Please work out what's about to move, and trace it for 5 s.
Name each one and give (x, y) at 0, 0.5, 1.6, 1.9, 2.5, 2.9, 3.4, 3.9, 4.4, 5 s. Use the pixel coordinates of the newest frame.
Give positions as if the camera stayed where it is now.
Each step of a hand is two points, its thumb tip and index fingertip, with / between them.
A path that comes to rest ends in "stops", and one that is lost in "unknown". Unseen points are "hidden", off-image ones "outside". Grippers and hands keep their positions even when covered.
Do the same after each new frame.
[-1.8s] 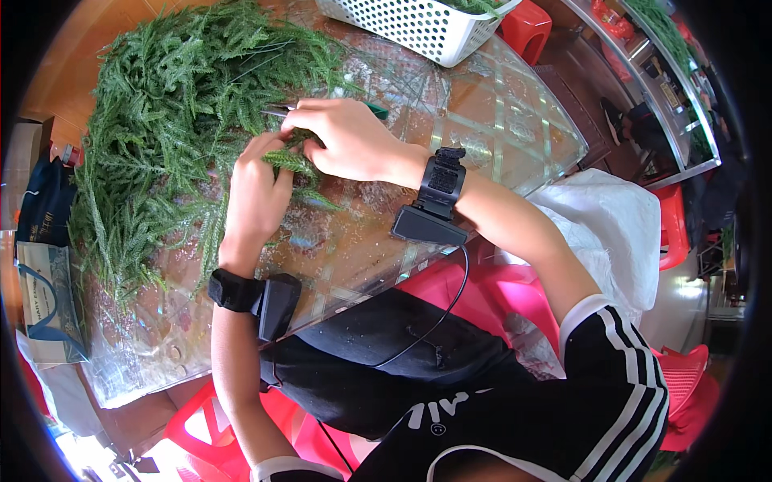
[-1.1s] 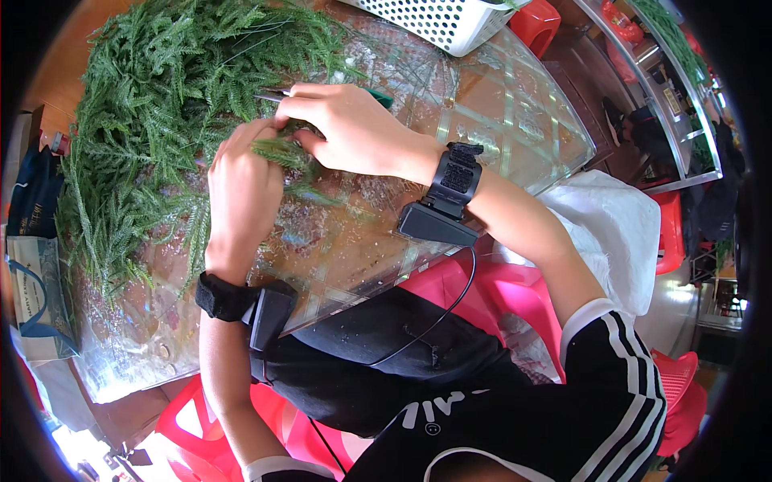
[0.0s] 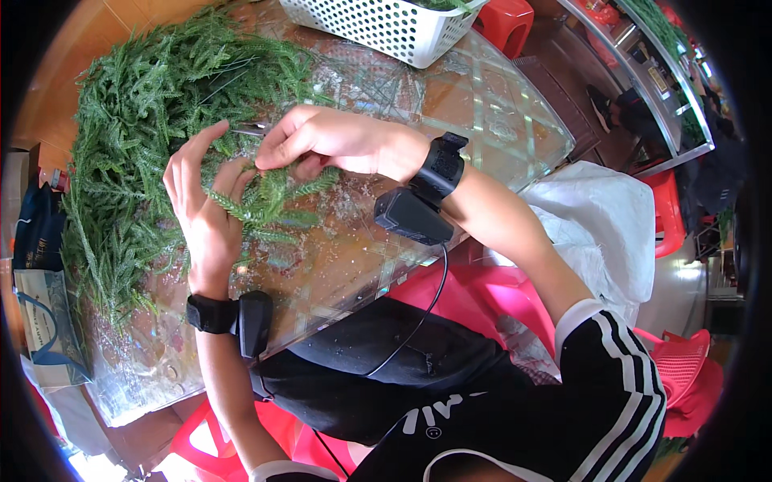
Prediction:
green artificial pine sprig: (268, 202) (258, 205) (277, 211) (276, 207) (248, 201) (243, 205) (244, 190) (244, 188) (247, 192) (247, 198)
left hand: (243, 171)/(245, 155) (240, 180)/(247, 152) (258, 184)/(253, 181) (258, 186)/(253, 186) (235, 164)/(240, 178) (235, 161)/(246, 183) (236, 152)/(244, 157) (236, 151)/(244, 157) (236, 154)/(246, 177) (234, 156)/(247, 175)
right hand: (260, 159)/(260, 172) (256, 163)/(260, 168) (273, 175)/(273, 184) (276, 174)/(267, 176) (267, 170)/(257, 161) (265, 170)/(261, 169) (260, 156)/(258, 144) (260, 162)/(254, 147) (264, 167)/(256, 156) (269, 159)/(256, 154)

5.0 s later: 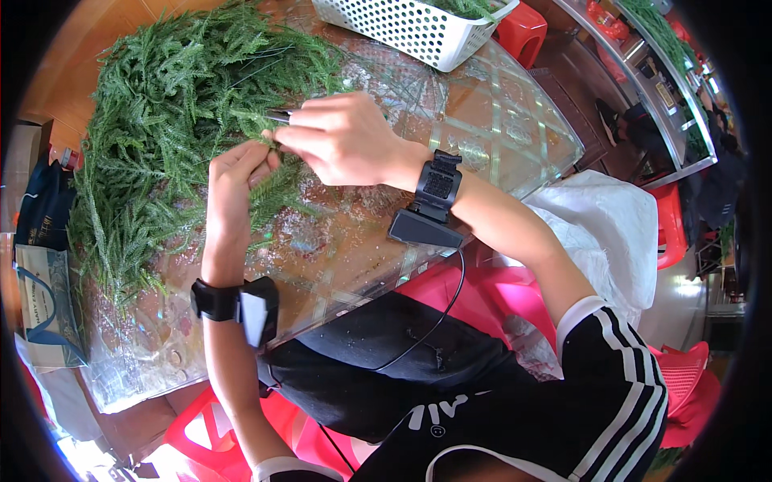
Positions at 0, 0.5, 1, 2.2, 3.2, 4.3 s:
green artificial pine sprig: (273, 183) (267, 175) (259, 172) (269, 171) (295, 175) (291, 170)
left hand: (262, 141)/(273, 161) (245, 128)/(260, 142) (228, 127)/(242, 142) (244, 130)/(253, 154) (283, 151)/(275, 159) (274, 149)/(272, 158)
right hand: (298, 147)/(286, 140) (283, 131)/(286, 115) (322, 92)/(335, 91) (313, 132)/(334, 125) (332, 143)/(335, 130) (332, 126)/(321, 120)

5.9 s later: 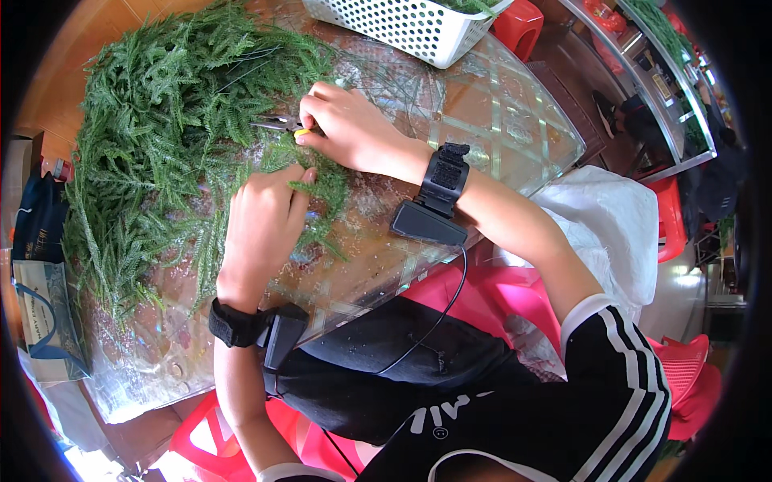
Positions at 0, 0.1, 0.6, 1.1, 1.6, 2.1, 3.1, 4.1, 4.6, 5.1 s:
pliers with yellow-green handles: (303, 127) (303, 126) (304, 128) (299, 130) (298, 83) (315, 51) (351, 49) (296, 112) (291, 121) (286, 131)
green artificial pine sprig: (317, 190) (318, 191) (292, 181) (240, 187) (232, 189) (235, 185) (240, 181) (240, 180) (243, 179) (263, 182)
left hand: (297, 184)/(301, 179) (298, 183)/(300, 178) (270, 154)/(272, 166) (178, 145)/(202, 160) (156, 158)/(177, 163) (163, 152)/(183, 165) (175, 147)/(196, 163) (178, 148)/(198, 165) (184, 145)/(204, 158) (234, 141)/(250, 159)
right hand: (304, 136)/(315, 125) (302, 140)/(317, 127) (306, 151)/(325, 137) (305, 153)/(322, 136) (296, 111)/(316, 102) (334, 43)/(301, 54) (349, 44)/(331, 61) (297, 129)/(318, 117) (296, 139)/(297, 116) (299, 152)/(293, 122)

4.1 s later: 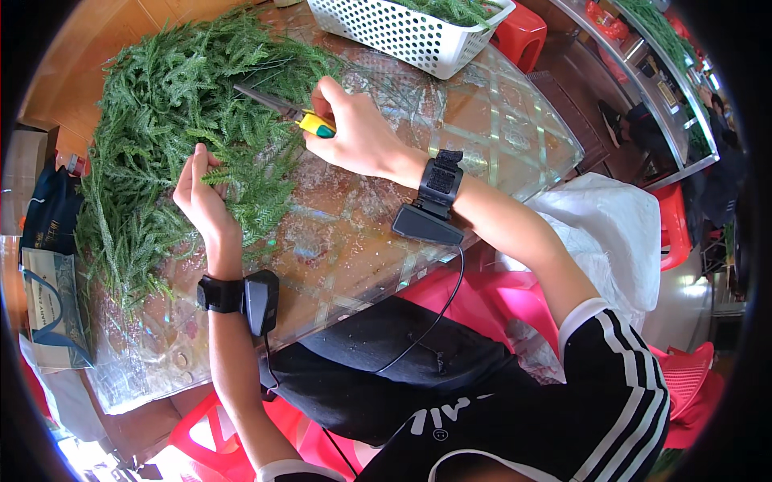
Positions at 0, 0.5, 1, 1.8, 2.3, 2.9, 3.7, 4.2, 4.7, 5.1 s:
pliers with yellow-green handles: (308, 118) (303, 126) (298, 135) (298, 138) (298, 140) (301, 153) (305, 149) (305, 142) (305, 141) (305, 151)
green artificial pine sprig: (253, 180) (257, 178) (275, 182) (278, 184) (279, 184) (283, 191) (285, 188) (289, 194) stops
left hand: (197, 147)/(215, 163) (202, 144)/(221, 157) (249, 143)/(263, 160) (258, 148)/(271, 157) (257, 150)/(271, 146) (263, 163)/(272, 173) (259, 166)/(267, 174) (283, 156)/(288, 159) (289, 159)/(290, 155) (291, 158)/(292, 171)
right hand: (308, 134)/(328, 123) (307, 143)/(309, 122) (310, 156)/(305, 128) (310, 160)/(305, 131) (311, 161)/(305, 131) (316, 170)/(305, 141) (317, 167)/(304, 140) (319, 155)/(301, 131) (317, 154)/(297, 129) (315, 159)/(294, 137)

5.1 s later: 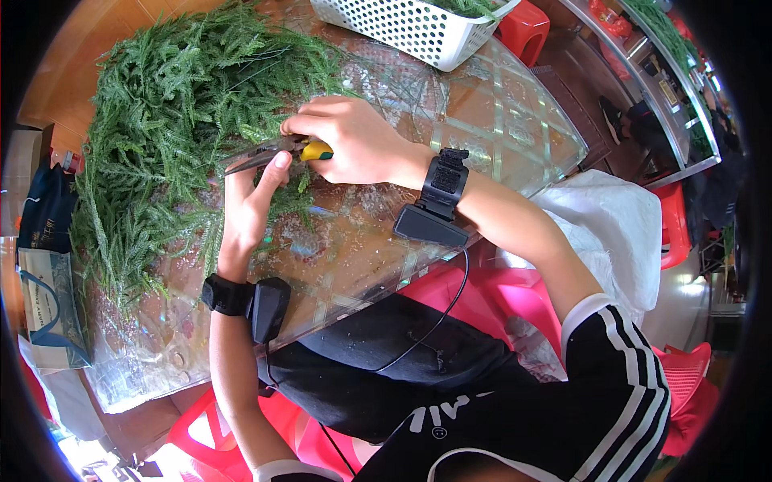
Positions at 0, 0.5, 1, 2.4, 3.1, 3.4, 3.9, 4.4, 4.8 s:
pliers with yellow-green handles: (302, 146) (300, 152) (294, 149) (324, 81) (333, 76) (331, 77) (323, 86) (306, 110) (306, 107)
green artificial pine sprig: (289, 190) (291, 191) (285, 187) (248, 177) (238, 181) (251, 180) (256, 176) (297, 166) (280, 163)
left hand: (287, 152)/(288, 167) (272, 147)/(281, 175) (259, 146)/(271, 169) (193, 143)/(221, 152) (161, 161)/(190, 148) (197, 146)/(222, 172) (207, 141)/(222, 178) (272, 144)/(279, 159) (245, 144)/(277, 161)
right hand: (312, 154)/(289, 131) (313, 162)/(289, 136) (311, 162)/(288, 134) (328, 107)/(325, 70) (329, 103)/(331, 69) (330, 100)/(330, 71) (325, 115)/(323, 95) (311, 134)/(312, 115) (310, 129)/(305, 99)

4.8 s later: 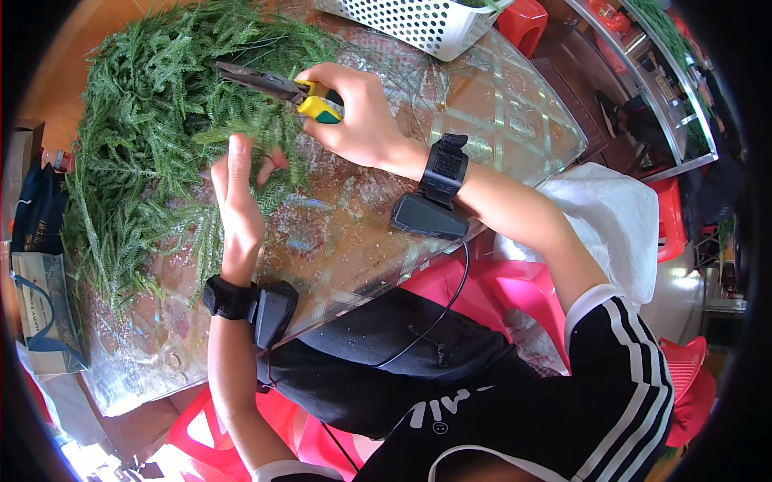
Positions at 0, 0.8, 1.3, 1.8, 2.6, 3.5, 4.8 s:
pliers with yellow-green handles: (303, 96) (295, 124) (298, 120) (315, 87) (293, 121) (300, 109) (306, 101)
green artificial pine sprig: (275, 154) (279, 169) (281, 169) (275, 158) (254, 173) (280, 160) (278, 147)
left hand: (239, 135)/(273, 153) (174, 154)/(261, 123) (263, 135)/(271, 121) (267, 131)/(265, 123) (209, 125)/(236, 127) (297, 142)/(275, 146) (277, 140)/(271, 140)
right hand: (306, 119)/(302, 88) (308, 130)/(289, 96) (309, 130)/(290, 98) (317, 112)/(304, 75) (308, 131)/(293, 99) (307, 139)/(298, 104) (311, 126)/(305, 91)

